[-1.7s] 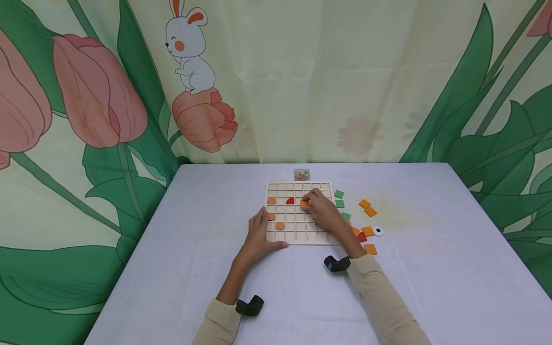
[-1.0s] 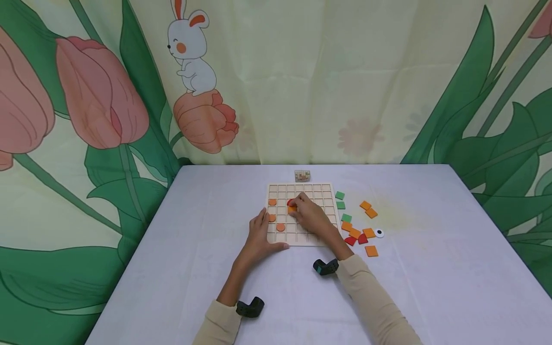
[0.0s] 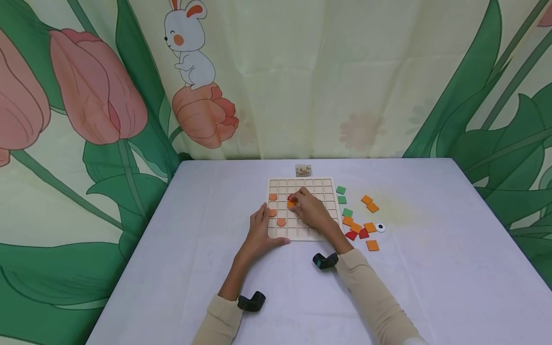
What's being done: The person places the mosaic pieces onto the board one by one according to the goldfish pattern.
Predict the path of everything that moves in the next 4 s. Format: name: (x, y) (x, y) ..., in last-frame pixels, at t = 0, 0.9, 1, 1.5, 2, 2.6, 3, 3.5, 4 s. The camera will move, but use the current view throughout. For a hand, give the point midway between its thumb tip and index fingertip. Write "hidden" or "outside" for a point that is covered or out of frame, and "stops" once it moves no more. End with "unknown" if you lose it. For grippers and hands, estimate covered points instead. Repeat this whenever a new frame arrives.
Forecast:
white eye tile with black dot: (380, 227) (380, 227) (380, 227) (380, 227) (380, 226) (380, 224) (380, 217) (377, 215) (357, 211)
right hand: (293, 205) (295, 204) (297, 203) (326, 203) (364, 211) (382, 228) (383, 220) (379, 217) (358, 214)

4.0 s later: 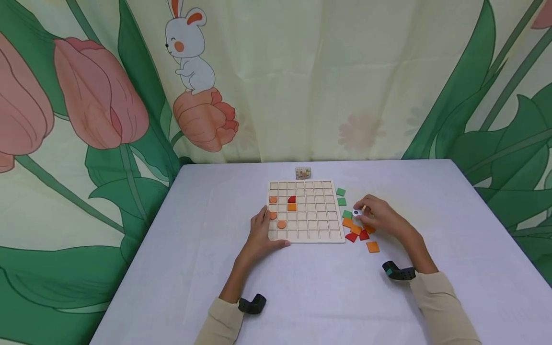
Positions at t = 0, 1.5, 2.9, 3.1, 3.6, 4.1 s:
white eye tile with black dot: (357, 213) (294, 214) stops
right hand: (358, 216) (296, 216) (294, 217) (294, 217) (295, 215) (309, 211)

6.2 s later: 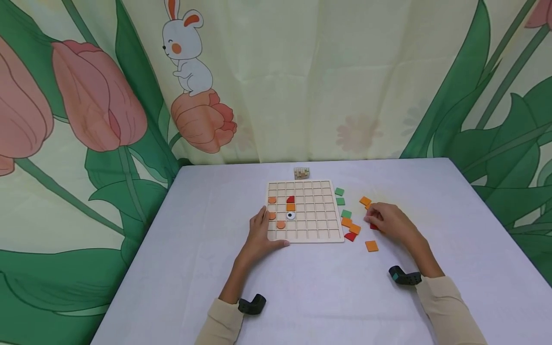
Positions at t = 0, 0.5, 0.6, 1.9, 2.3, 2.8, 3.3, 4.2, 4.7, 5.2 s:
red quarter-circle tile: (373, 226) (373, 223) (373, 220) (359, 218) (357, 216) (339, 215) (314, 220) (291, 224) stops
right hand: (369, 221) (373, 225) (372, 224) (365, 221) (361, 220) (344, 218) (318, 222) (295, 227) stops

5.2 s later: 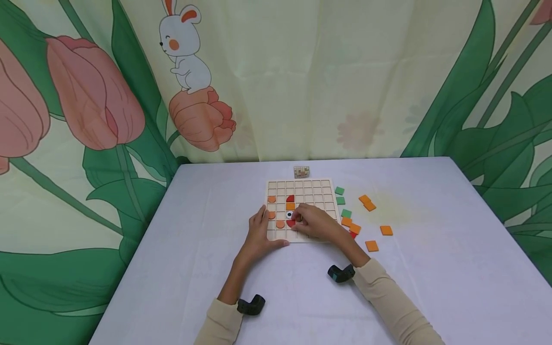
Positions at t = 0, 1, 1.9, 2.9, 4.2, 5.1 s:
orange square tile: (364, 199) (364, 199) (364, 200) (362, 201) (309, 204) (300, 206)
right hand: (295, 226) (306, 220) (361, 199) (366, 202) (312, 205) (301, 207)

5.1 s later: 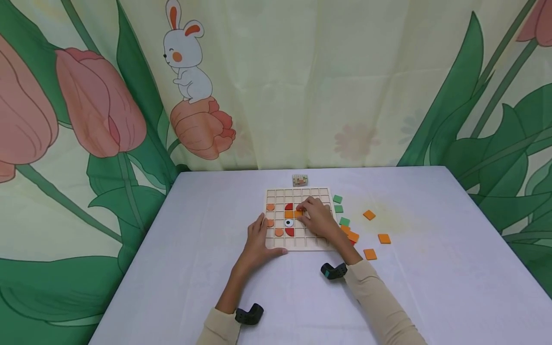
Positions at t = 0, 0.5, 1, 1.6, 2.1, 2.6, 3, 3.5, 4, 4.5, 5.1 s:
orange square tile: (369, 215) (369, 215) (369, 215) (369, 215) (369, 215) (369, 215) (367, 214) (366, 213) (344, 209) (312, 215) (300, 222)
right hand: (300, 215) (300, 215) (302, 214) (317, 210) (350, 206) (373, 213) (373, 216) (369, 214) (346, 210) (314, 218) (302, 224)

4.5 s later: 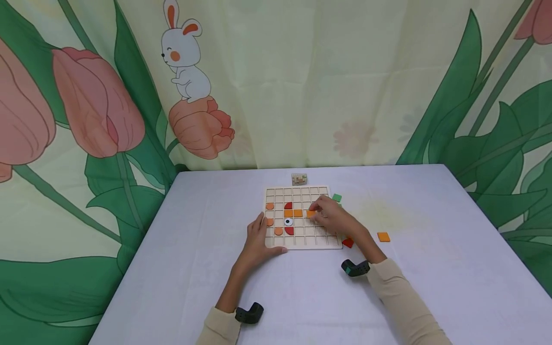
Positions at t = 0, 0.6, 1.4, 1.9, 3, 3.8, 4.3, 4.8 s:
orange square tile: (311, 214) (299, 221) stops
orange square tile: (345, 228) (345, 228) (345, 228) (345, 228) (345, 228) (343, 226) (335, 224) (314, 228)
right hand: (313, 216) (301, 223) (301, 224) (302, 223) (347, 226) (345, 228) (336, 226) (315, 229)

